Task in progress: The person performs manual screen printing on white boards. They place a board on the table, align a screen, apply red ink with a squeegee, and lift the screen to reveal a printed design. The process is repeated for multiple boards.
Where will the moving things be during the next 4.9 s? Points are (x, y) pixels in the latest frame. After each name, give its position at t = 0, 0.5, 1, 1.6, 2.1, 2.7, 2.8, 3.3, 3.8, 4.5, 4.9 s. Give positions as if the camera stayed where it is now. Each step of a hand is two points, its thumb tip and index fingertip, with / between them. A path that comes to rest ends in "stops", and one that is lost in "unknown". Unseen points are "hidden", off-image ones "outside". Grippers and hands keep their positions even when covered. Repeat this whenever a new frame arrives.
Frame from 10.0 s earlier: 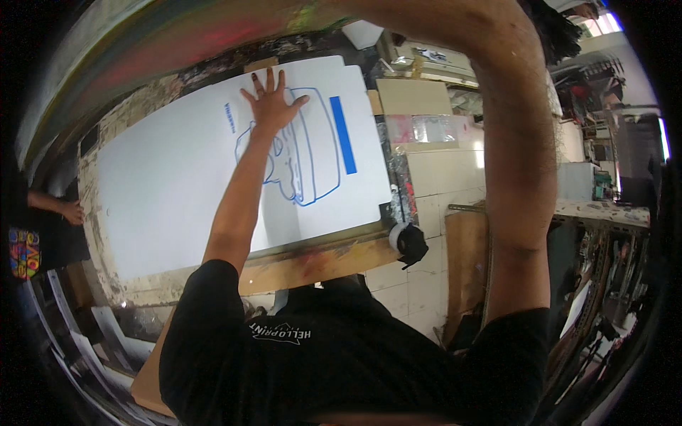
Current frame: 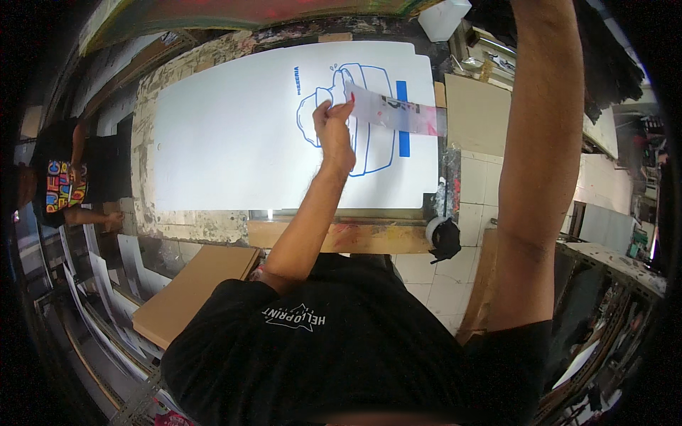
screen printing frame with red ink: hidden (239, 22) (288, 111) (316, 120) stops
ink-stained squeegee: hidden hidden (256, 42) (304, 25) (299, 47) (311, 30) (312, 36) (339, 30) (375, 29) (299, 39) (298, 36)
transparent plastic alignment strip: (394, 113) (485, 126) hidden hidden (481, 131) stops
left hand: (356, 105)/(331, 101) (454, 158)/(453, 121) (250, 200)/(220, 184) (280, 217)/(252, 207) (284, 217)/(257, 204) stops

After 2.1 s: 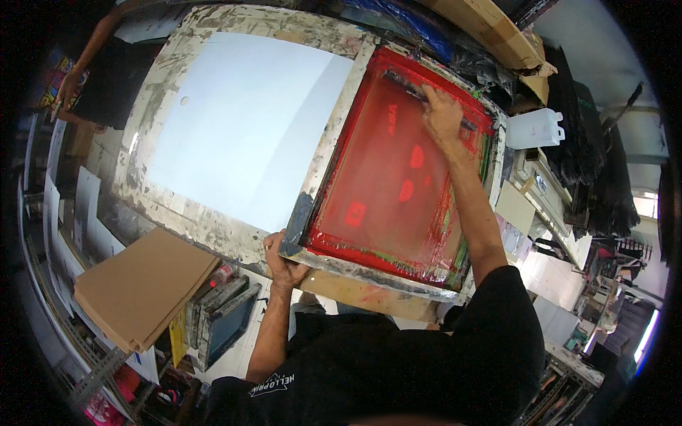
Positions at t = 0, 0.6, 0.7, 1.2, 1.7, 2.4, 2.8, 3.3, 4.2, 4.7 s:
ink-stained squeegee: (428, 100) (443, 89) (441, 95) (472, 112) (492, 127) (432, 92) (433, 88) (430, 90) (375, 264) (372, 260)
right hand: (431, 102)/(425, 84) (437, 88)/(434, 70) (437, 100)/(434, 82) (469, 116)/(473, 98) (477, 130)/(494, 134) (431, 100)/(428, 83) (430, 92)/(429, 77) (429, 90)/(425, 75) (385, 239)/(381, 221) (377, 240)/(376, 206)

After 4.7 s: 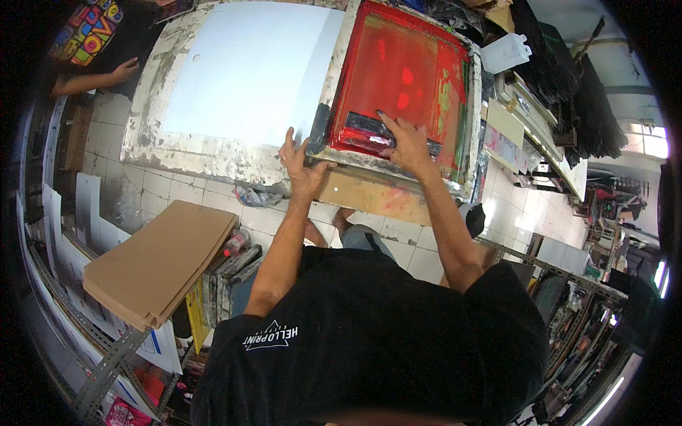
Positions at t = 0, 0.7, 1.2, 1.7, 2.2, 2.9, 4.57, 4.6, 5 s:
white board with blue cartoon print: (282, 77) (282, 77) (282, 77) (282, 77) (282, 77) (291, 98) (111, 115) stops
white board with blue cartoon print and brown back: (160, 261) (160, 261) (160, 261) (160, 261) (160, 261) (160, 261) (149, 249) (149, 249) (132, 259)
screen printing frame with red ink: (402, 91) (392, 93) (393, 95) (401, 91) (491, 46) (465, 15) (455, 10) stops
ink-stained squeegee: (392, 136) (407, 44) (414, 22) (406, 101) hidden hidden hidden hidden hidden
left hand: (334, 163)/(310, 139) (326, 168)/(308, 147) (324, 169)/(306, 148) (326, 165)/(304, 141) (331, 80)/(304, 47) (243, 155)/(224, 138) (133, 281)/(129, 280) (133, 282)/(129, 281) (132, 298)/(124, 296)
right hand: (388, 150)/(382, 118) (401, 47)/(402, 24) (410, 20)/(405, 7) (400, 103)/(393, 85) (465, 25)/outside outside outside outside unknown

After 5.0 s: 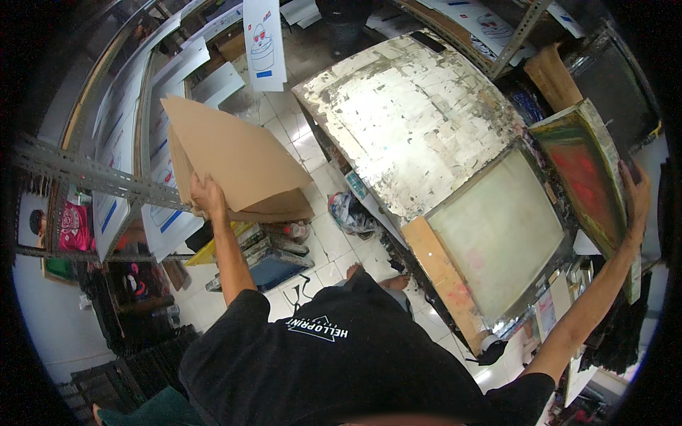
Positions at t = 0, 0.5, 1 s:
white board with blue cartoon print and brown back: (234, 154) (266, 78) (386, 158)
left hand: (206, 174)/(201, 166) (274, 193)/(266, 163) (465, 254)/(470, 234)

